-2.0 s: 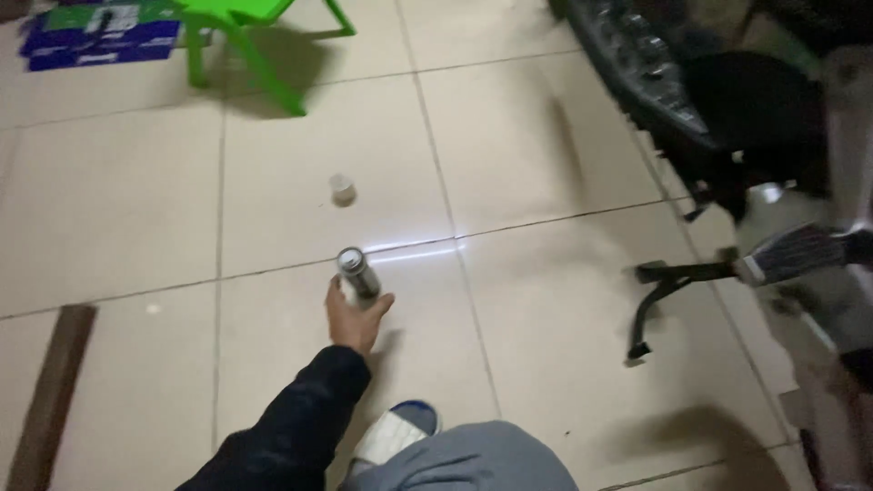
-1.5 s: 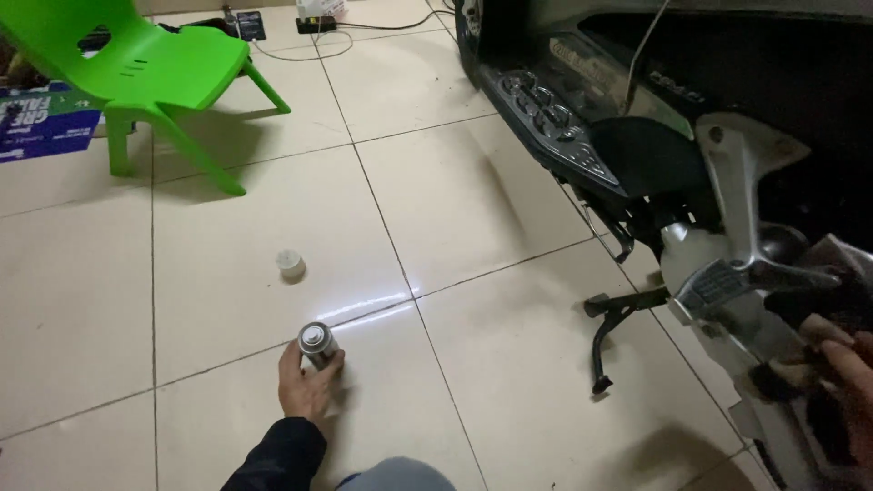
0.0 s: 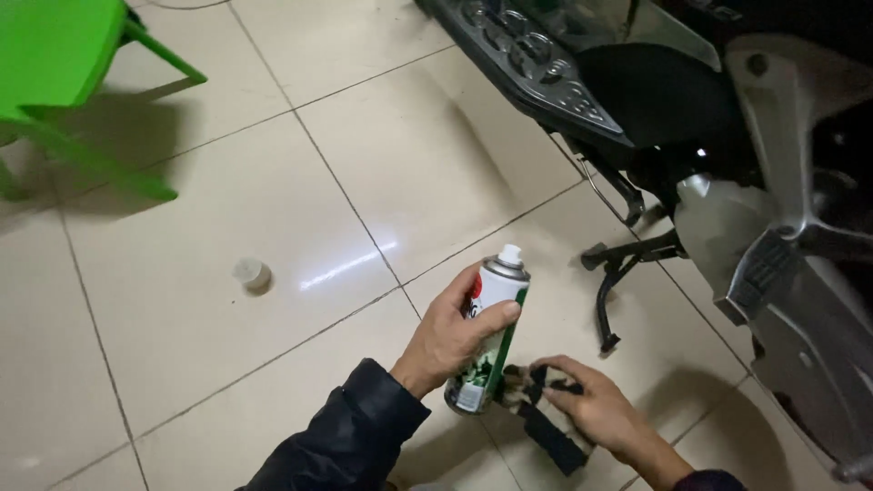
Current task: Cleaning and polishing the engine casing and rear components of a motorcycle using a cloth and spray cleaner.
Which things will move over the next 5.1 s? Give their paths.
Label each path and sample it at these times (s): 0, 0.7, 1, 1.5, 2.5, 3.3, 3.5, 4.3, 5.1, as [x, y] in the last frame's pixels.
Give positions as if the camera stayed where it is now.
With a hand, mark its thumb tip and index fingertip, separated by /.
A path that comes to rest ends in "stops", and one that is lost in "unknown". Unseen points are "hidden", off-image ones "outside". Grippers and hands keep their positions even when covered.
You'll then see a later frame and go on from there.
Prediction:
white and green spray can: [487, 331] [555, 278] [577, 276] [586, 287] [573, 239] [552, 159] [553, 163] [606, 213] [539, 152]
black and beige cloth: [543, 413] [549, 423] [547, 423] [545, 420] [538, 422] [535, 422] [532, 423] [518, 423] [533, 428]
left hand: [511, 305]/[505, 263] [617, 253]/[601, 184] [633, 244]/[628, 184] [650, 257]/[633, 198] [641, 197]/[620, 142] [606, 96]/[580, 43] [604, 98]/[580, 47] [684, 169]/[677, 105] [583, 145]/[577, 77]
right hand: [545, 390]/[529, 374] [571, 409]/[559, 398] [573, 411]/[559, 401] [571, 411]/[558, 402] [565, 411]/[561, 398] [557, 414]/[550, 402] [555, 415]/[551, 403] [544, 412]/[535, 397] [548, 425]/[541, 415]

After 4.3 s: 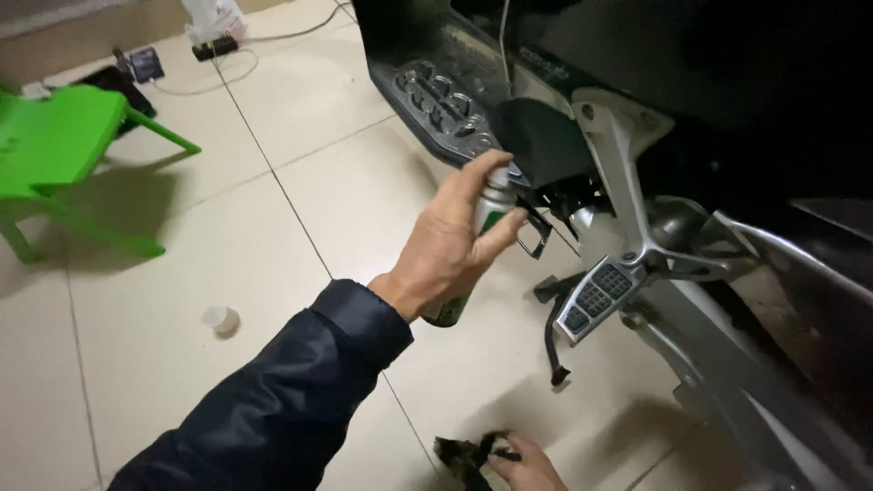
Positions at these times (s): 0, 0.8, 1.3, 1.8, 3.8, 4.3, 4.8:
white and green spray can: [469, 248] [420, 198] [354, 282] [343, 303] [339, 307] [339, 307] [342, 291]
black and beige cloth: [467, 460] [493, 471] [450, 337] [500, 155] [519, 123] [530, 276] [511, 299]
left hand: [514, 207]/[502, 154] [443, 191]/[435, 135] [358, 294]/[354, 262] [345, 315]/[334, 280] [331, 403]/[314, 365] [343, 340]/[316, 295] [345, 308]/[334, 262]
right hand: [490, 448]/[488, 434] [494, 462]/[492, 452] [448, 349]/[446, 305] [501, 171]/[499, 158] [524, 135]/[522, 118] [524, 270]/[528, 249] [507, 293]/[501, 260]

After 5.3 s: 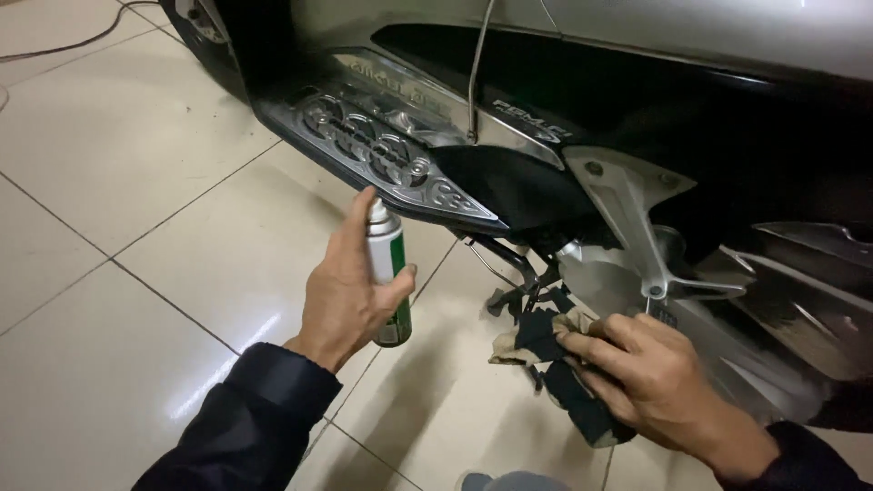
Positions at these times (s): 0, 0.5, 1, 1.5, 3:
white and green spray can: [387, 276] [442, 268] [433, 292] [441, 326] [510, 363]
black and beige cloth: [557, 366] [553, 366] [499, 395] [427, 453] [427, 453]
left hand: [410, 271]/[373, 193] [469, 261]/[446, 191] [469, 291]/[420, 210] [460, 346]/[423, 257] [464, 352]/[480, 358]
right hand: [573, 360]/[560, 335] [570, 358]/[561, 336] [500, 403]/[494, 350] [410, 378]/[470, 272] [478, 334]/[555, 270]

